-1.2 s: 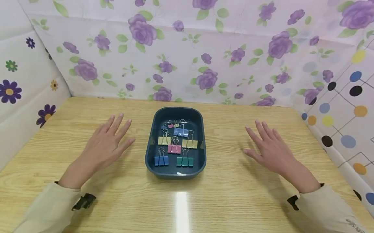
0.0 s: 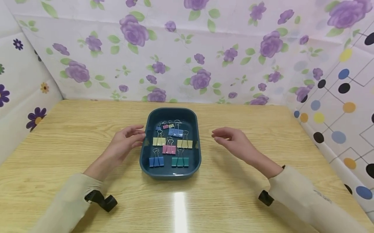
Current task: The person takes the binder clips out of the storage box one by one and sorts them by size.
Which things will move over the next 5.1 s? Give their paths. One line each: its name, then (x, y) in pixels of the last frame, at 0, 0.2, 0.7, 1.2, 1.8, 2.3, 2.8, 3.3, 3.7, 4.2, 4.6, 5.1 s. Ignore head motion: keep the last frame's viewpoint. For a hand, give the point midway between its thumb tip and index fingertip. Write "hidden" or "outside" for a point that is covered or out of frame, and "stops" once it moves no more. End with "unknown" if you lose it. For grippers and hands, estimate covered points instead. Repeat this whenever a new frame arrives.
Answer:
large teal binder clip: (181, 162) (181, 162) (181, 162) (181, 162) (178, 164) (181, 162) (182, 150) (187, 134) (193, 129) (200, 126) (206, 124) (211, 127)
right hand: (211, 135) (206, 135) (189, 138) (179, 143) (174, 150) (176, 148) (177, 135) (182, 120) (188, 115) (195, 113) (201, 111) (206, 113)

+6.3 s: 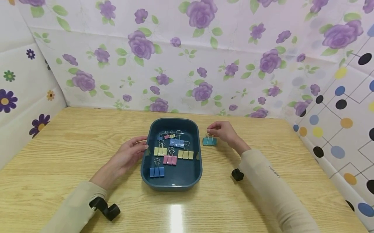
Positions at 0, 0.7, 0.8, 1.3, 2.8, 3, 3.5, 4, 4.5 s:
large yellow binder clip: (186, 155) (186, 155) (186, 155) (186, 155) (184, 155) (184, 155) (183, 157) (184, 153) (187, 146)
right hand: (205, 130) (206, 125) (207, 124) (201, 125) (178, 140) (177, 142) (177, 144) (178, 141) (183, 134)

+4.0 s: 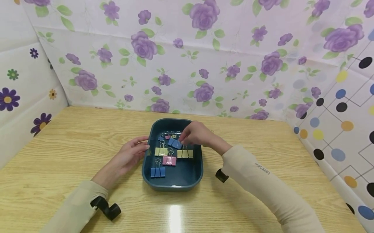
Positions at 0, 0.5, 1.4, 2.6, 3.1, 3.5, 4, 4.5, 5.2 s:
large yellow binder clip: (185, 153) (189, 147) (212, 132) (232, 142) stops
right hand: (179, 141) (184, 134) (208, 119) (225, 130) (226, 133) (225, 132) (226, 125) (220, 120) (199, 112)

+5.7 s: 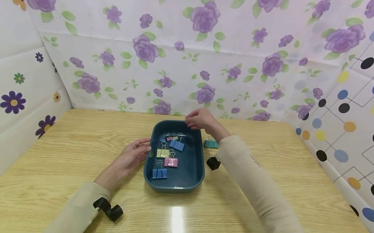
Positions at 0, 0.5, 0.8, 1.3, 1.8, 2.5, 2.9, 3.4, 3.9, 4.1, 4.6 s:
large blue binder clip: (177, 146) (177, 146) (177, 146) (176, 146) (178, 146) (182, 138) (191, 136) (210, 133) (227, 132) (234, 134) (246, 140)
right hand: (183, 120) (180, 127) (180, 130) (179, 133) (178, 133) (180, 124) (188, 122) (207, 119) (224, 118) (230, 119) (242, 126)

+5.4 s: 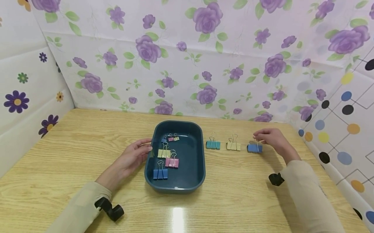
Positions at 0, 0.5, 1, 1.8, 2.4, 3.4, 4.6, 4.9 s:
medium pink binder clip: (172, 162) (172, 162) (172, 162) (172, 162) (172, 162) (172, 162) (173, 159) (177, 152)
right hand: (251, 133) (252, 134) (253, 124) (216, 124) (196, 132) (176, 142) (171, 148) (175, 140)

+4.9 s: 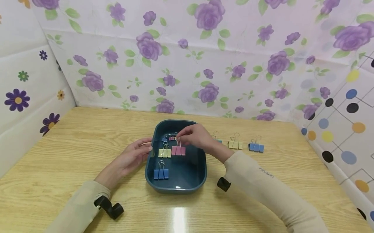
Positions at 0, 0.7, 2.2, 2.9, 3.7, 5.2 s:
medium pink binder clip: (178, 151) (202, 142) (217, 159) (216, 162) (215, 162) hidden
right hand: (176, 138) (199, 128) (214, 146) (213, 149) (214, 139) (165, 155)

